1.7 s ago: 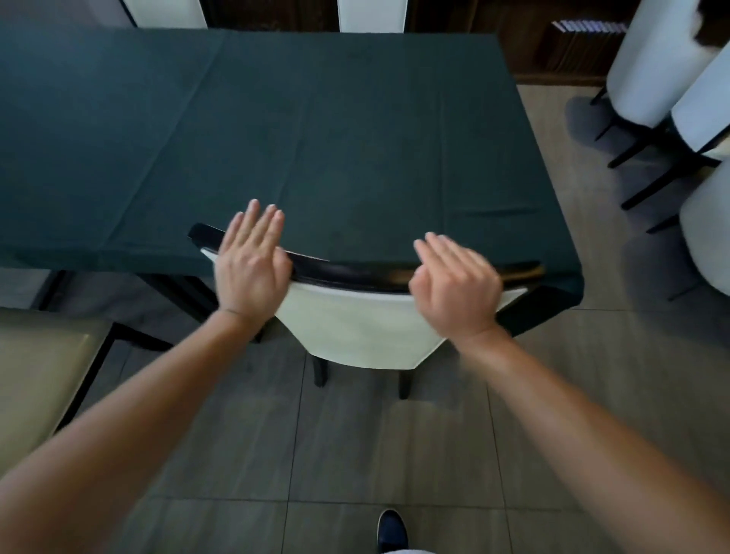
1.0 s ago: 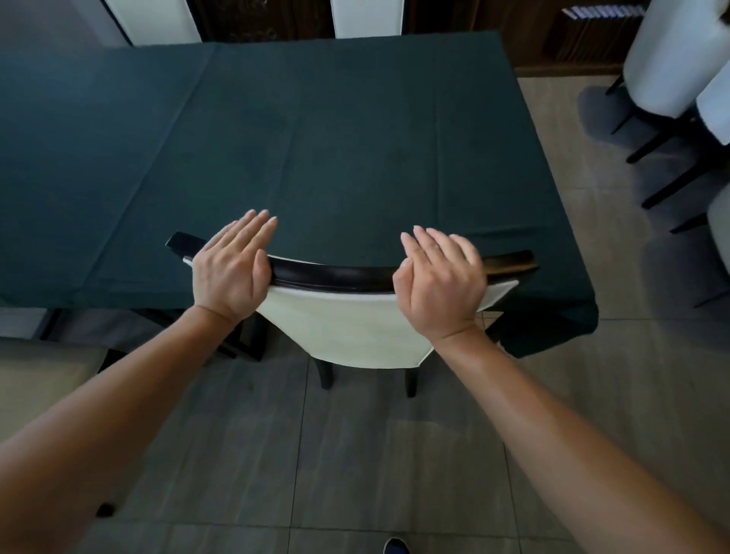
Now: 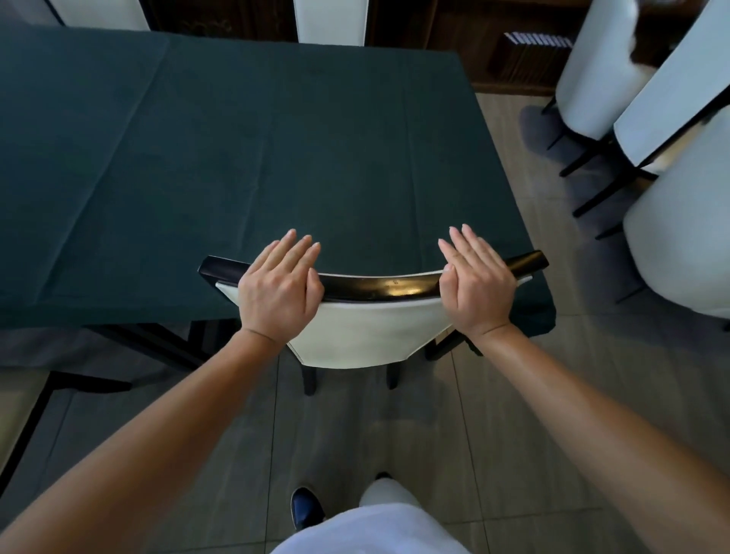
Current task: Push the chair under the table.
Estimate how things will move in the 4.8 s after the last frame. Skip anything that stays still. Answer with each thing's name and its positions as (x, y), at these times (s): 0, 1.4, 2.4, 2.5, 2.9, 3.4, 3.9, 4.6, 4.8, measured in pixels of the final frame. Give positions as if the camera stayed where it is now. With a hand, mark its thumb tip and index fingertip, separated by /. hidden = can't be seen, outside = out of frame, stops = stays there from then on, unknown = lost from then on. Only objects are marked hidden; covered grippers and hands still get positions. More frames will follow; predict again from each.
cream high-back chair with black frame: (365, 326) (403, 311) stops
left hand: (307, 261)/(310, 244) outside unknown
right hand: (455, 258)/(448, 238) outside outside outside unknown

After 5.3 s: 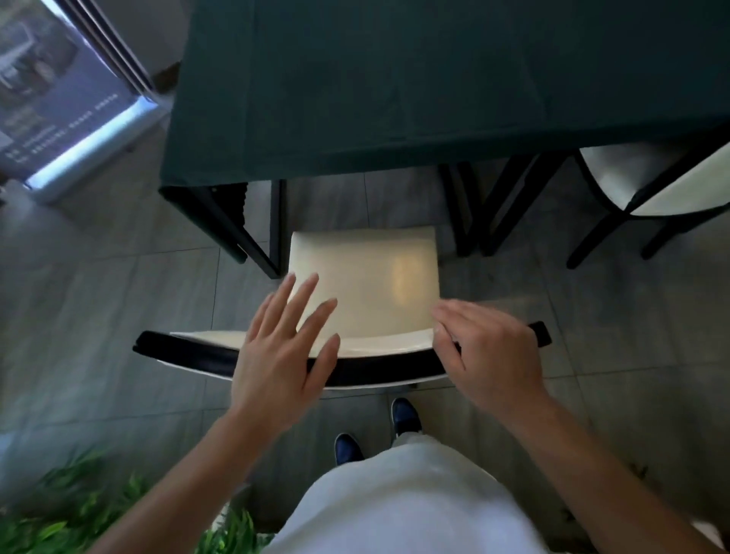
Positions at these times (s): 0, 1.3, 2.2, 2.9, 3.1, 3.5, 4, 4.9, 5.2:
cream high-back chair with black frame: (356, 337) (342, 330) (349, 306) (336, 304) (360, 292) (346, 285) (370, 278) (366, 238) (365, 223)
left hand: (333, 333)/(329, 302) (206, 299)/(220, 269) (222, 262)/(237, 238) (201, 253)/(196, 213) (247, 250)/(237, 211) (226, 227)/(214, 190) (273, 222)/(269, 185) (282, 139)/(265, 93) (278, 102)/(262, 51)
right hand: (443, 321)/(436, 307) (367, 305)/(362, 291) (378, 263)/(393, 225) (331, 271)/(369, 220) (383, 246)/(410, 194) (364, 235)/(383, 188) (414, 216)/(430, 166) (425, 131)/(435, 88) (418, 102)/(424, 79)

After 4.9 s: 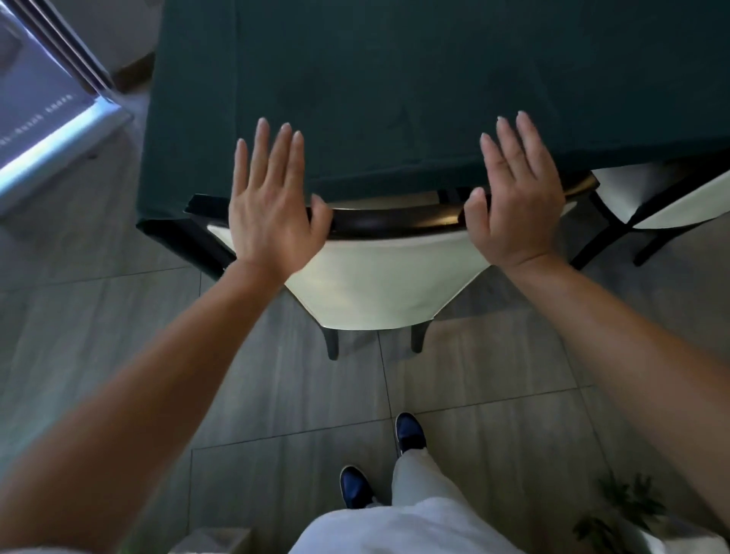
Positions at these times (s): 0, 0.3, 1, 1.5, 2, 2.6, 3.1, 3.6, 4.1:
cream high-back chair with black frame: (376, 268) (383, 237) (434, 217) (407, 184) (407, 161) (391, 151) (396, 156) (373, 243) (373, 243)
left hand: (309, 191)/(286, 135) (302, 146)/(280, 83) (387, 159)/(367, 102) (333, 116)/(313, 66) (323, 97)/(299, 39) (331, 94)/(309, 56) (332, 98)/(319, 75) (150, 117)/(102, 79) outside
right hand: (483, 182)/(495, 131) (473, 147)/(476, 116) (527, 134)/(523, 109) (471, 107)/(468, 84) (465, 82)/(468, 45) (465, 84)/(470, 47) (447, 84)/(466, 41) (269, 33)/outside (52, 137)/(25, 88)

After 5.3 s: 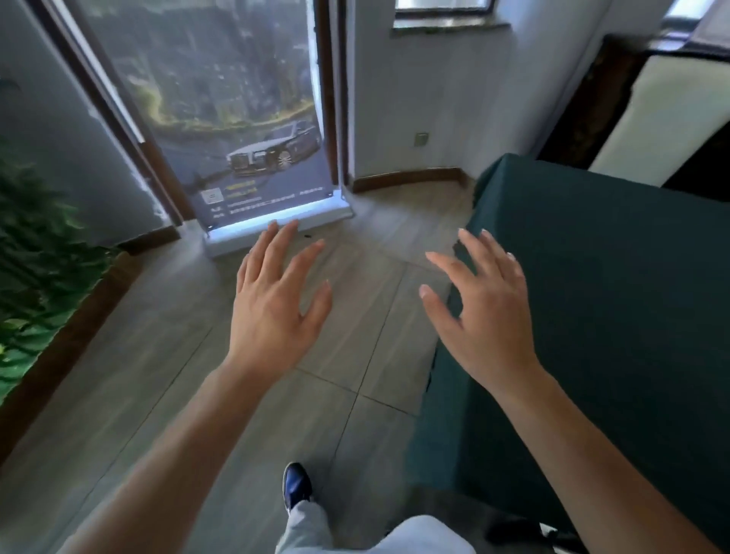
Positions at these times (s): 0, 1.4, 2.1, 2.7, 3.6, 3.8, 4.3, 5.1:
left hand: (323, 283)/(316, 246) (461, 65)/(470, 47) (524, 25)/(534, 13) (580, 6)/outside outside outside outside outside
right hand: (427, 285)/(432, 256) (521, 85)/(545, 72) (570, 32)/(599, 27) (636, 29)/(665, 24) (670, 7)/(700, 6) (690, 4)/(717, 8) (718, 11)/outside outside

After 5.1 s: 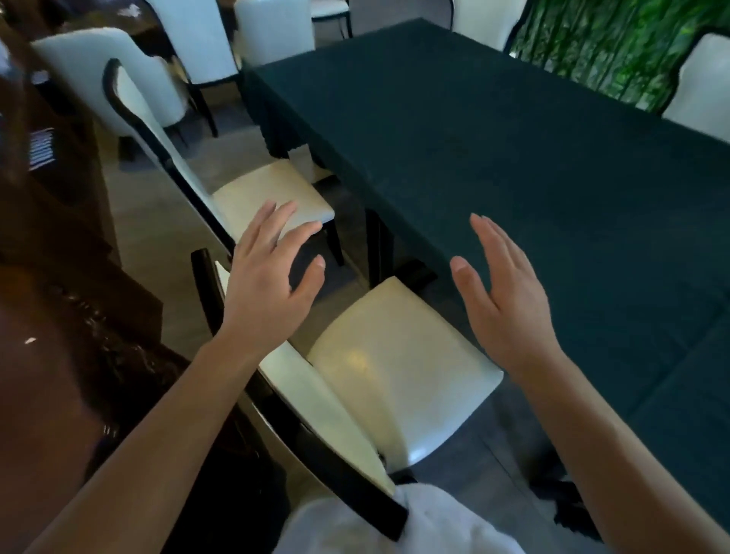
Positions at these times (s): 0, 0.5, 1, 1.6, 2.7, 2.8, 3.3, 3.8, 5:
cream high-back chair with black frame: (348, 394) (348, 394) (348, 394) (341, 388) (344, 380) (341, 370) (383, 375) (381, 339) (410, 300)
left hand: (317, 257)/(315, 227) (285, 270)/(305, 253) (285, 327)/(310, 311) (279, 344)/(305, 328) (254, 329)/(278, 305) (255, 309)/(279, 289) (319, 337)/(335, 302) (324, 268)/(341, 235) (385, 202)/(399, 176)
right hand: (460, 258)/(475, 217) (392, 280)/(419, 253) (348, 338)/(378, 308) (315, 403)/(347, 386) (291, 410)/(356, 395) (283, 392)/(346, 372) (381, 410)/(455, 395) (368, 330)/(430, 320) (428, 254)/(491, 252)

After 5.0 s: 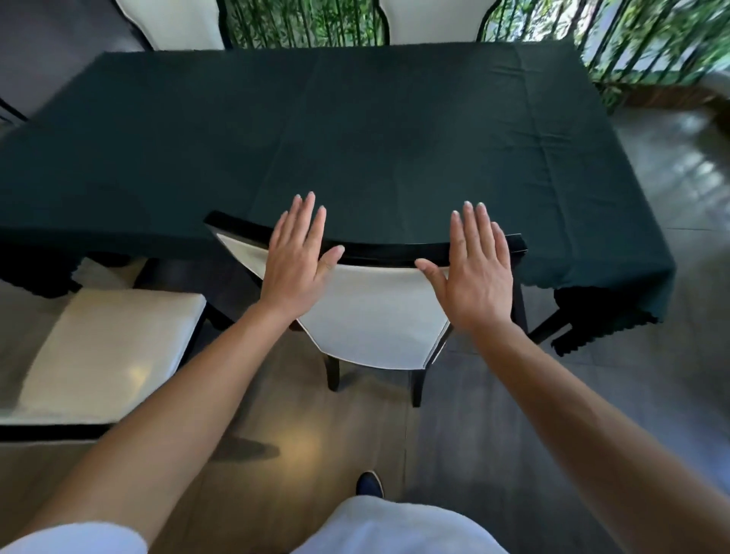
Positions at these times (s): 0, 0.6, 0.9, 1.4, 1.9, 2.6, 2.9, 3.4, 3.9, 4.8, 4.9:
cream high-back chair with black frame: (374, 306) (377, 280) (379, 277) (388, 273) (390, 268) (393, 270) (388, 271) (388, 271) (388, 271) hidden hidden
left hand: (339, 242)/(318, 208) (347, 212)/(322, 184) (361, 210)/(331, 177) (378, 215)/(343, 177) (379, 205)/(351, 173) (378, 207)/(354, 179) (342, 169)/(334, 164) (140, 256)/(91, 235) outside outside outside
right hand: (423, 255)/(466, 213) (424, 220)/(463, 183) (431, 216)/(469, 181) (442, 211)/(473, 177) (447, 202)/(479, 171) (450, 207)/(469, 183) (436, 165)/(434, 145) (273, 198)/(261, 160) (71, 228)/(50, 185) outside outside

